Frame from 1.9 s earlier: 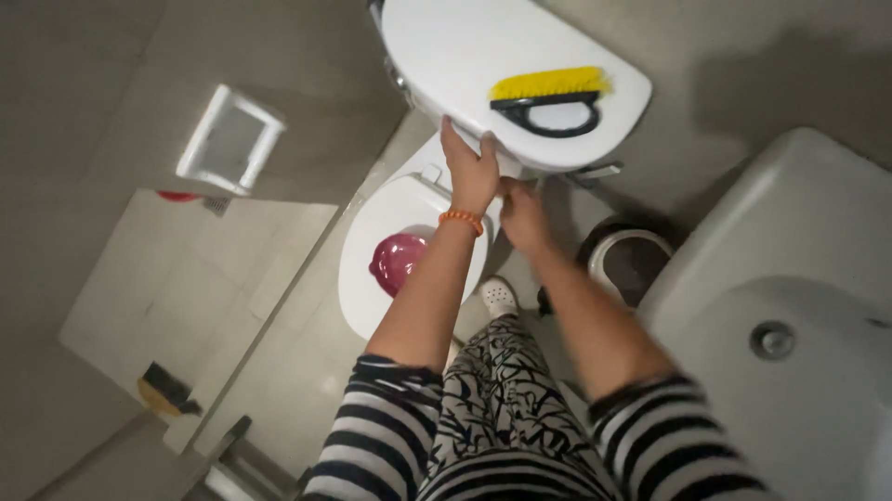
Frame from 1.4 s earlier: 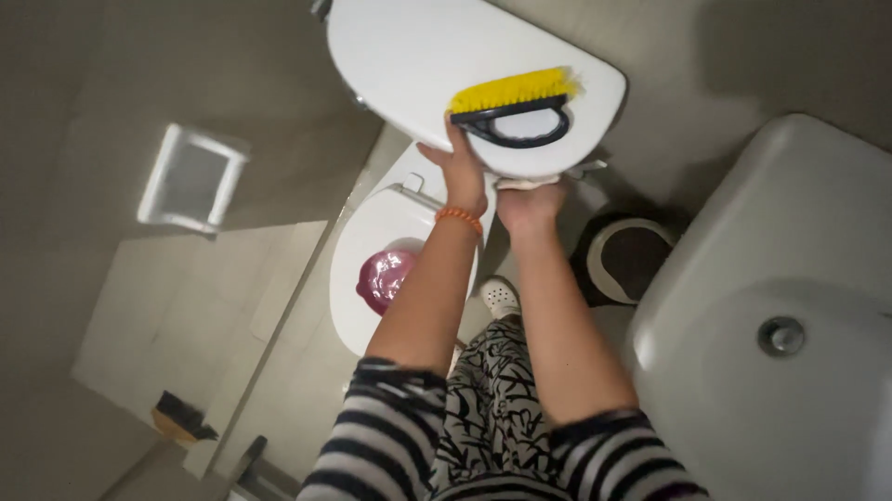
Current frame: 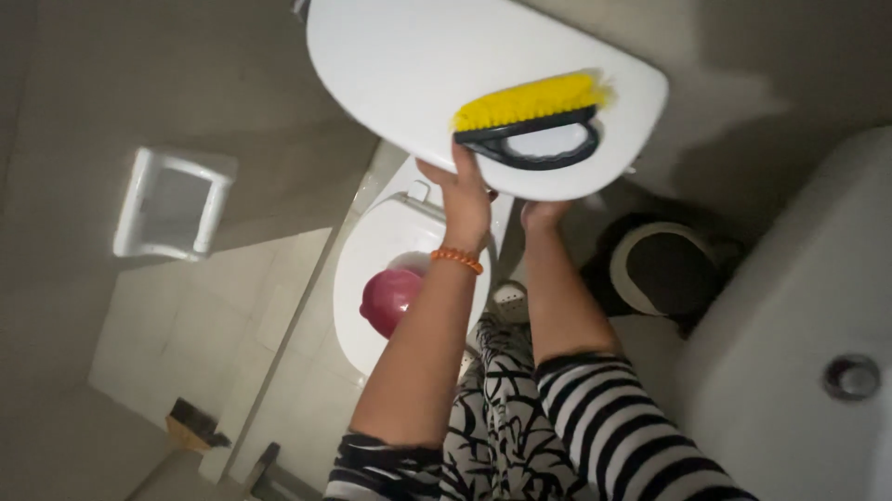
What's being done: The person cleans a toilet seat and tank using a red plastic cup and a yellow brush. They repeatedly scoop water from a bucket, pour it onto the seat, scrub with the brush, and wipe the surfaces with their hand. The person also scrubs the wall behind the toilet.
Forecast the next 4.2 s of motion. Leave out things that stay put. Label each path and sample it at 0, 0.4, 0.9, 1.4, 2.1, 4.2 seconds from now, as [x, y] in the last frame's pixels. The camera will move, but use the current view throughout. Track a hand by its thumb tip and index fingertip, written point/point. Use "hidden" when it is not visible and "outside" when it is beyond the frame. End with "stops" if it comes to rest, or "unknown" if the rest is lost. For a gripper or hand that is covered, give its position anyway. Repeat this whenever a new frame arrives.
yellow scrub brush with black handle: [530, 121] [530, 121] [530, 121] [530, 121] [530, 121] [467, 163]
beige sponge cloth: [558, 158] [485, 166] [392, 176] [232, 101] [316, 314] hidden
left hand: [458, 143]/[417, 155] [458, 134]/[415, 156] [368, 211]/[364, 203] [312, 289]/[317, 276] [297, 377]/[302, 369] [452, 213]/[403, 187]
right hand: [569, 172]/[566, 152] [527, 159]/[507, 143] [406, 161]/[377, 155] [251, 155]/[219, 84] [321, 307]/[316, 294] [344, 84]/[352, 73]

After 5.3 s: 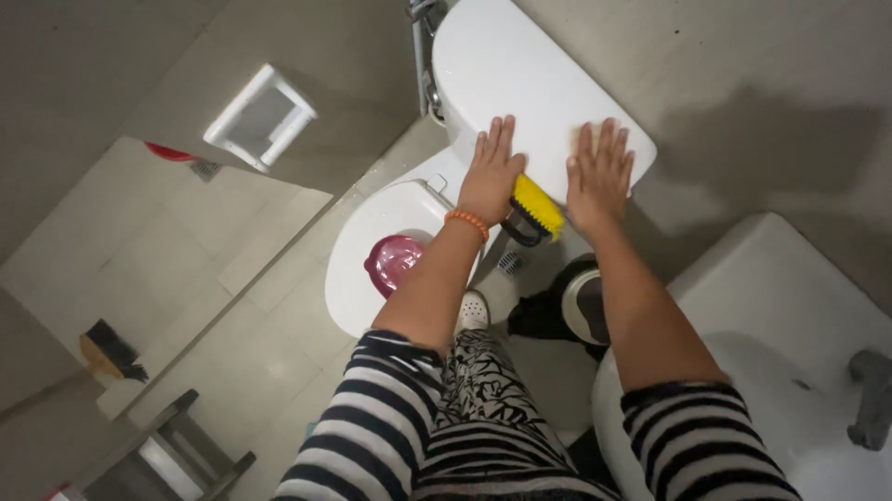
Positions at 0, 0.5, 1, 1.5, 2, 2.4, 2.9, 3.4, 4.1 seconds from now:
yellow scrub brush with black handle: [534, 212] [541, 207] [529, 207] [524, 200] [493, 214] [466, 222] [423, 249] [410, 281] [389, 310]
beige sponge cloth: [590, 143] [512, 76] [483, 1] [584, 97] [531, 152] [477, 105] [436, 117] [440, 219] [502, 217]
left hand: [508, 180]/[519, 166] [515, 173]/[521, 156] [511, 169]/[523, 147] [505, 168]/[516, 150] [458, 196]/[466, 177] [423, 210]/[427, 190] [391, 254]/[386, 227] [380, 287]/[376, 268] [353, 325]/[350, 315]
right hand: [571, 163]/[587, 127] [510, 93]/[500, 56] [479, 21]/outside [569, 116]/[581, 75] [524, 182]/[527, 139] [462, 138]/[457, 93] [444, 135]/[426, 138] [425, 224]/[431, 209] [515, 203]/[511, 201]

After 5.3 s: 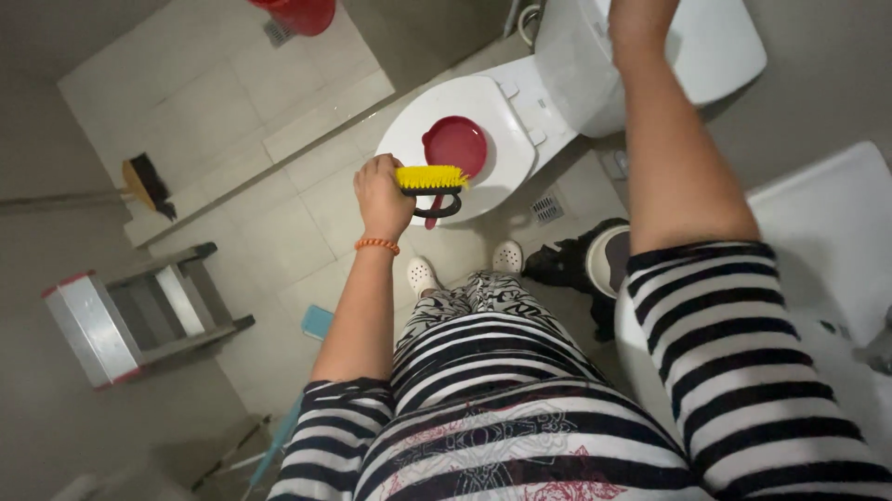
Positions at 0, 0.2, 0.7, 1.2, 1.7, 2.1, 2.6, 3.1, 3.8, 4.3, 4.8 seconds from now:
yellow scrub brush with black handle: [431, 189] [433, 182] [445, 187] [458, 181] [494, 131] [520, 121] [480, 137] [465, 156] [473, 155] [582, 95] [673, 74]
red plastic dipper cup: [454, 147] [454, 147] [454, 147] [454, 147] [454, 147] [454, 147] [454, 147] [432, 138] [435, 134] [494, 31] outside
beige sponge cloth: [590, 68] [597, 59] [523, 161] [542, 153] [726, 34] [719, 37] stops
left hand: [401, 186]/[399, 168] [405, 178]/[404, 161] [424, 174]/[424, 154] [433, 168]/[438, 148] [466, 130]/[474, 95] [489, 117]/[501, 84] [462, 156]/[458, 84] [415, 163]/[397, 166] [420, 160]/[422, 172] [458, 74]/[457, 97] [555, 4]/[549, 36]
right hand: outside [608, 31]/[594, 48] [520, 167]/[527, 137] [548, 158]/[551, 147] [715, 58]/[741, 44] [629, 54]/[639, 37] [482, 158]/[491, 122] [464, 160]/[465, 158] [471, 158]/[472, 152] [575, 106]/[578, 105] [673, 84]/[666, 86]

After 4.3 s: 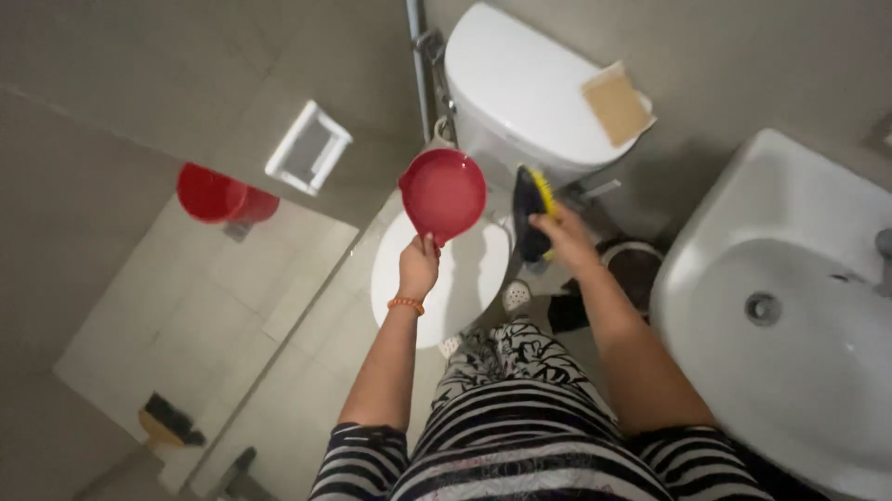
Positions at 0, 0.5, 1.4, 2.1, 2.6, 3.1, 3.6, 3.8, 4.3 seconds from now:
yellow scrub brush with black handle: [532, 212] [592, 175] [580, 155] [532, 182] [524, 226] [529, 272] [573, 246] [594, 236] [566, 223]
red plastic dipper cup: [443, 195] [502, 122] [531, 98] [531, 98] [531, 98] [531, 98] [531, 98] [531, 98] hidden
beige sponge cloth: [617, 104] [617, 104] [617, 104] [584, 135] [556, 205] [565, 243] [642, 205] [714, 182] [674, 186]
left hand: [429, 235]/[435, 250] [483, 170]/[488, 188] [578, 163]/[546, 135] [515, 197]/[505, 172] [509, 234]/[508, 224] [513, 280]/[517, 265] [559, 257]/[552, 245] [582, 245]/[569, 237] [549, 234]/[553, 235]
right hand: [532, 223]/[533, 218] [597, 183]/[592, 183] [577, 158]/[600, 145] [595, 156]/[596, 128] [561, 210]/[554, 196] [575, 260]/[574, 233] [657, 225]/[667, 197] [717, 198]/[742, 170] [622, 209]/[623, 185]

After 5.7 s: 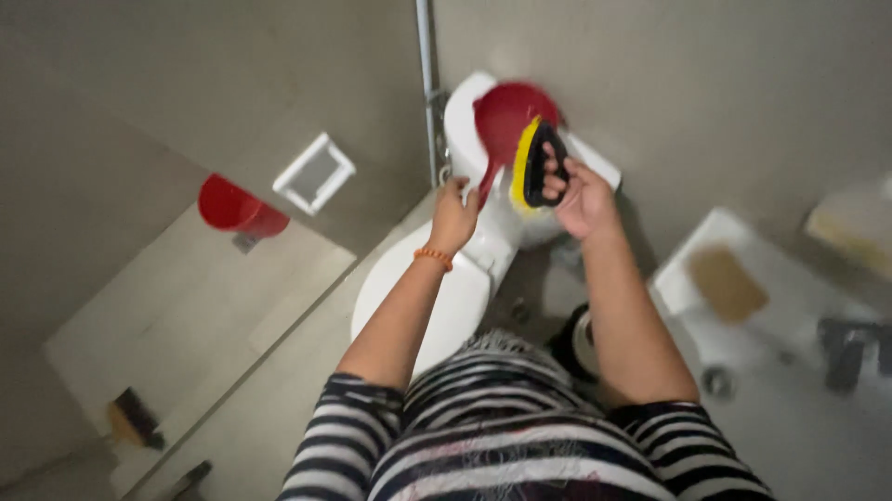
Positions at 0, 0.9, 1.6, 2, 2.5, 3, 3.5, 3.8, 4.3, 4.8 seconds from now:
yellow scrub brush with black handle: [539, 164] [497, 146] [622, 127] [636, 75] [598, 63] [582, 82] [573, 126] [597, 20] [579, 43] [563, 114]
red plastic dipper cup: [513, 125] [507, 124] [516, 133] [514, 133] [501, 124] [488, 125] stops
left hand: [476, 189]/[466, 179] [493, 182]/[474, 183] [493, 184]/[474, 184] [490, 184]/[473, 185] [480, 177]/[462, 180] [476, 177]/[455, 180] [478, 180]/[458, 182] stops
right hand: [567, 159]/[550, 148] [488, 137]/[483, 147] [591, 138]/[603, 150] [593, 100]/[605, 119] [566, 81]/[574, 96] [561, 91]/[572, 109] [547, 124]/[558, 139] [553, 39]/[565, 56] [554, 57]/[559, 79] [549, 113]/[552, 132]

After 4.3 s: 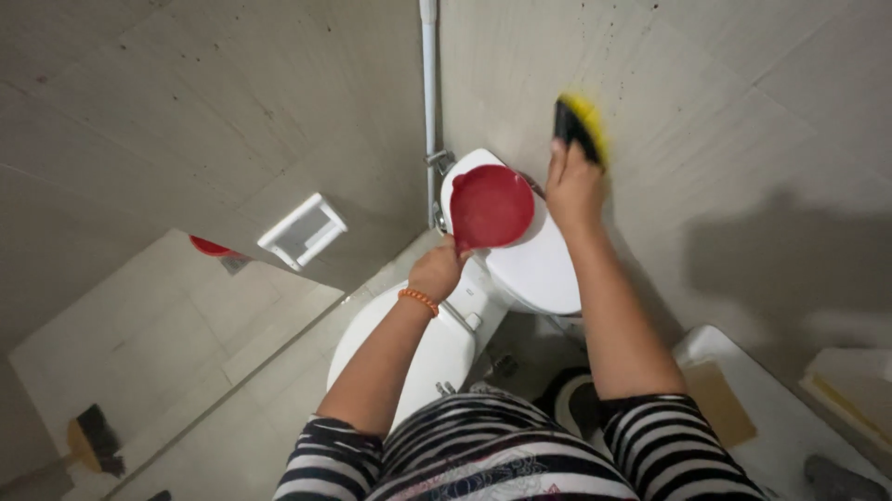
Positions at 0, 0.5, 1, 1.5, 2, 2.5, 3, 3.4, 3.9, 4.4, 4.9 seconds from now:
yellow scrub brush with black handle: [580, 132] [561, 184] [508, 210] [505, 214] [695, 52] [624, 102] [596, 179] [653, 121] [640, 39] [560, 113] [528, 127]
red plastic dipper cup: [491, 207] [490, 204] [491, 220] [511, 211] [514, 216] [511, 216] [521, 225] [518, 222] [511, 215] [510, 208] [503, 209]
left hand: [469, 251]/[449, 247] [468, 254]/[450, 247] [485, 261]/[464, 254] [486, 258]/[468, 252] [484, 260]/[468, 252] [484, 262]/[467, 255] [489, 270]/[472, 261] [488, 266]/[470, 257] [485, 259]/[465, 254] [484, 253]/[463, 247] [480, 253]/[459, 246]
right hand: [554, 144]/[558, 161] [547, 183]/[549, 199] [518, 182]/[517, 197] [494, 202]/[493, 215] [622, 76]/[616, 99] [603, 121]/[599, 148] [578, 180]/[582, 200] [613, 138]/[611, 166] [580, 40]/[581, 60] [535, 105]/[540, 125] [502, 123]/[509, 139]

